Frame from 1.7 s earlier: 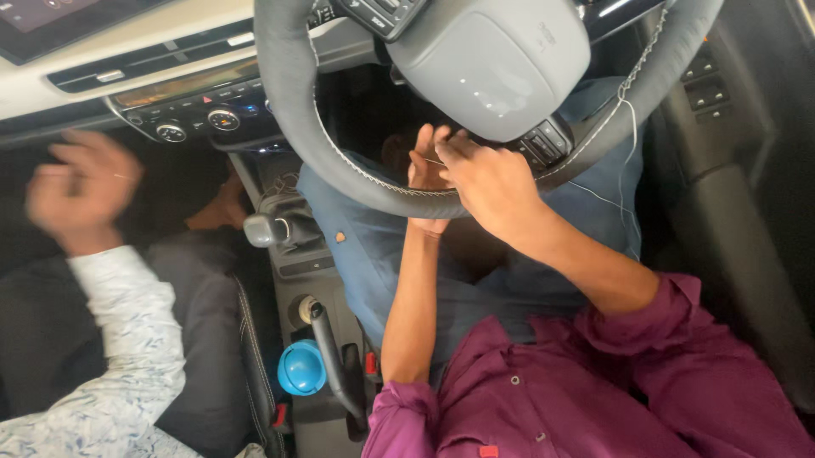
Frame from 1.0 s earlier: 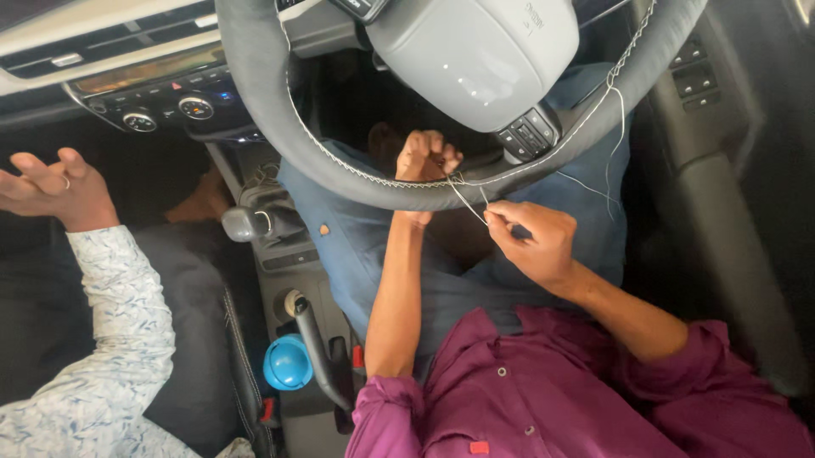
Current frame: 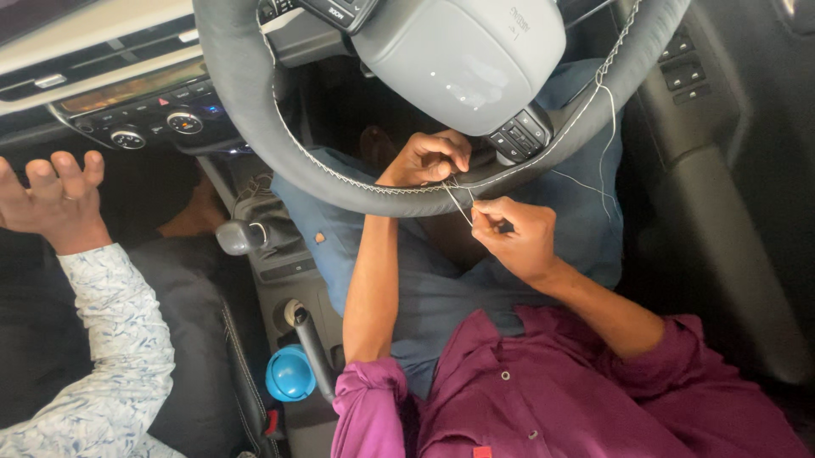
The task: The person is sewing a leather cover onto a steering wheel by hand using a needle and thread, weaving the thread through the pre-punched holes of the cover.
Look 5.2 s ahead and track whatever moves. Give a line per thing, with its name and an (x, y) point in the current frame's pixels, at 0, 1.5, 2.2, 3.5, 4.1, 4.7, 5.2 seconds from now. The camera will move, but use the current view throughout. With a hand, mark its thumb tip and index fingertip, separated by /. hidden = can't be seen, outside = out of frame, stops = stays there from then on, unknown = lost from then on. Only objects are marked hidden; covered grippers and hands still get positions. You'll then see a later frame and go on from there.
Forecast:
needle with white thread: (457, 196) (454, 179) (459, 182) (440, 182) (448, 179) (425, 180) (443, 183)
left hand: (448, 171)/(462, 169) (392, 203)/(433, 166) (432, 177)/(428, 172) (376, 217)/(407, 168) (442, 156)/(441, 161) (392, 185)/(419, 167) (409, 179)/(440, 181)
right hand: (475, 213)/(478, 202) (476, 182)/(475, 174) (476, 200)/(483, 193) (499, 196)/(502, 176) (468, 191)/(469, 163) (438, 164)/(436, 154) (453, 150)/(448, 142)

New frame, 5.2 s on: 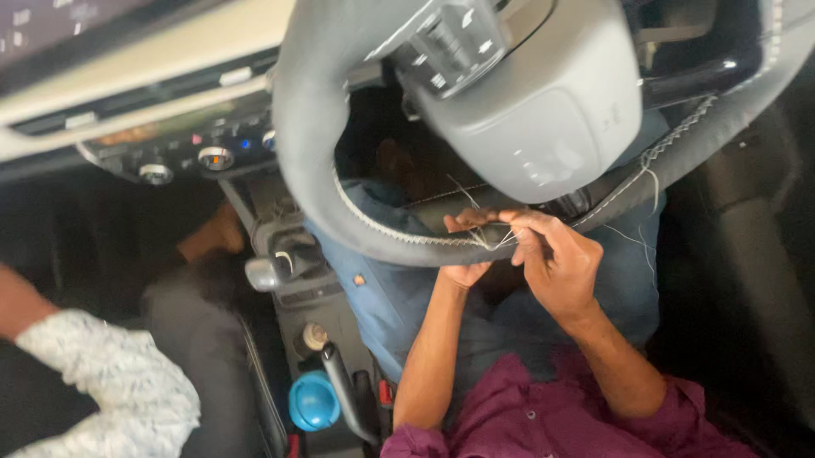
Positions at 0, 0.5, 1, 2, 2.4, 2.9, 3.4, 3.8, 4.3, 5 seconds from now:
needle with white thread: (492, 238) (484, 234) (481, 234) (484, 241) (484, 240) (480, 240) (473, 237) (476, 241) (480, 248) (483, 254)
left hand: (445, 218)/(477, 223) (455, 221)/(482, 221) (450, 207)/(482, 224) (455, 218)/(479, 230) (474, 233)/(498, 234) (480, 234)/(497, 229) (477, 238)/(492, 235) (482, 245)/(484, 238) (479, 253)/(475, 244) (474, 254)/(472, 250)
right hand: (520, 222)/(515, 214) (497, 213)/(496, 201) (496, 218)/(495, 210) (504, 225)/(500, 217) (501, 220)/(495, 213) (492, 219)/(485, 210) (473, 210)/(470, 200) (481, 218)/(476, 212) (494, 228)/(491, 229) (496, 245)/(491, 241)

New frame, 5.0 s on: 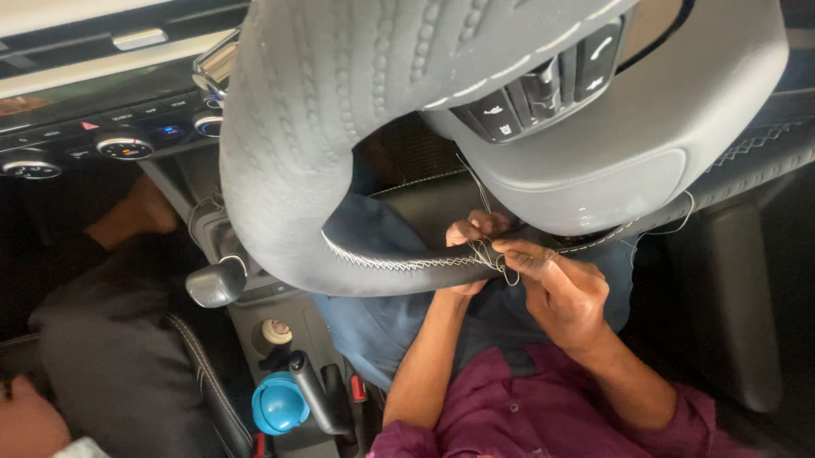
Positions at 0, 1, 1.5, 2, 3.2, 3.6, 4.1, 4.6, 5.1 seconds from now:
needle with white thread: (494, 257) (495, 258) (494, 258) (496, 253) (488, 251) (481, 249) (484, 236) (476, 228) (483, 232)
left hand: (478, 249)/(475, 243) (472, 256)/(473, 243) (476, 255)/(476, 243) (476, 258)/(477, 244) (491, 234)/(489, 219) (487, 226)/(484, 226) (472, 179)/(481, 184) (439, 115)/(444, 108) (474, 203)/(474, 214)
right hand: (516, 256)/(513, 254) (518, 258)/(515, 256) (526, 249)/(520, 250) (529, 240)/(520, 237) (508, 262)/(507, 250) (509, 263)/(498, 253) (515, 235)/(516, 230) (481, 177)/(481, 168) (524, 165)/(526, 156)

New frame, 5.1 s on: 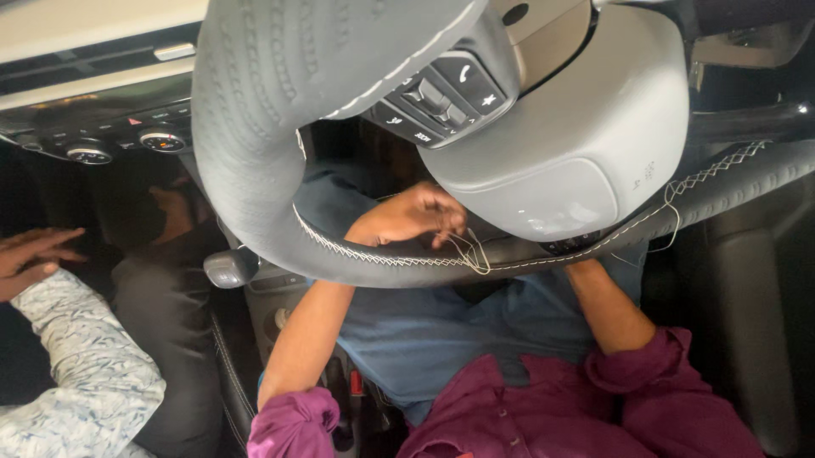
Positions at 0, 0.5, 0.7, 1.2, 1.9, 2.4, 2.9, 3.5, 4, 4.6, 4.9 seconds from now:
needle with white thread: (472, 252) (466, 252) (466, 248) (469, 248) (460, 241) (463, 240) (466, 237) (463, 257) (466, 279) stops
left hand: (459, 221)/(460, 232) (450, 206)/(456, 189) (454, 178)/(441, 143) (456, 162)/(440, 132) (440, 144)/(430, 124) (438, 106)/(429, 88) (433, 122)/(419, 103) (440, 217)/(464, 219) (447, 238)/(473, 237) (478, 269)/(490, 250) (489, 282)/(487, 266)
right hand: (520, 191)/(524, 183) (505, 188)/(508, 178) (482, 189)/(483, 177) (482, 175)/(484, 161) (515, 172)/(519, 157) (485, 165)/(490, 146) (488, 192)/(491, 168) (470, 288)/(473, 242) (472, 318)/(479, 315) (483, 286)/(493, 286) (480, 289)/(492, 288)

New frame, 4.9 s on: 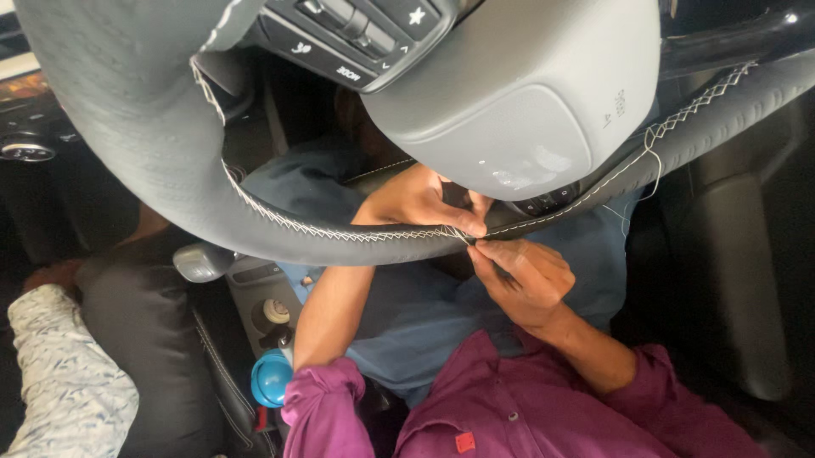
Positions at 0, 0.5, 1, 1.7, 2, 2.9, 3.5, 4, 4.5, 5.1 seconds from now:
needle with white thread: (461, 235) (465, 234) (472, 226) (475, 228) (475, 224) (445, 218) stops
left hand: (482, 237)/(479, 221) (479, 233)/(482, 213) (472, 199)/(473, 191) (436, 207)/(464, 205) (437, 204)/(499, 179) (415, 174)/(456, 204) (416, 179)/(453, 198) (422, 193)/(452, 200) (432, 207)/(454, 207) (434, 212)/(452, 208)
right hand: (474, 247)/(486, 245) (479, 240)/(490, 240) (481, 226)/(488, 211) (490, 214)/(488, 193) (492, 211)/(490, 190) (450, 201)/(447, 190) (453, 199)/(450, 184) (450, 195)/(449, 187) (446, 193)/(447, 184) (436, 190)/(437, 183)

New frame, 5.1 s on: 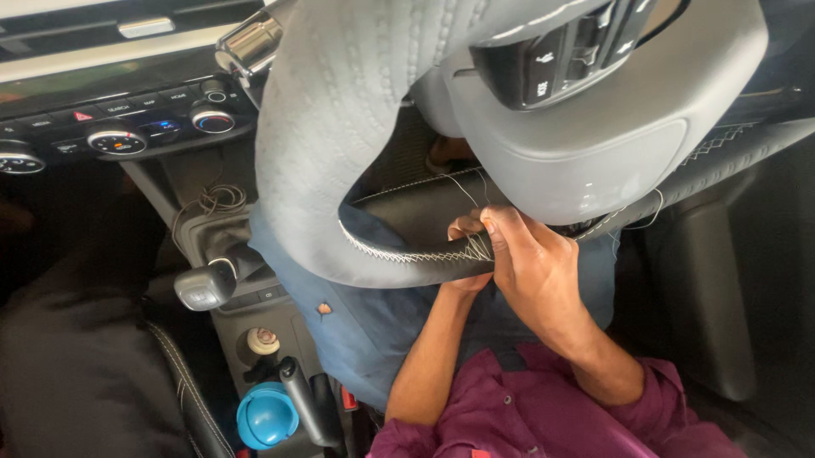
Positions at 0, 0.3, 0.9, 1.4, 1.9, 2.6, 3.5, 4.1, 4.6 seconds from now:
needle with white thread: (479, 244) (480, 243) (478, 241) (483, 241) (482, 239) (480, 238) (473, 243) (454, 231) (453, 218)
left hand: (456, 235)/(476, 231) (457, 234)/(478, 229) (452, 233)/(480, 230) (457, 233)/(477, 226) (456, 234)/(474, 229) (449, 230)/(467, 229) (435, 180)/(447, 174) (410, 108)/(402, 101) (382, 69)/(377, 64)
right hand: (488, 218)/(488, 212) (490, 216)/(491, 212) (497, 225)/(488, 213) (509, 229)/(502, 218) (510, 243)/(501, 227) (524, 258)/(500, 230) (482, 252)/(488, 232) (483, 157)/(492, 138) (479, 149)/(484, 127)

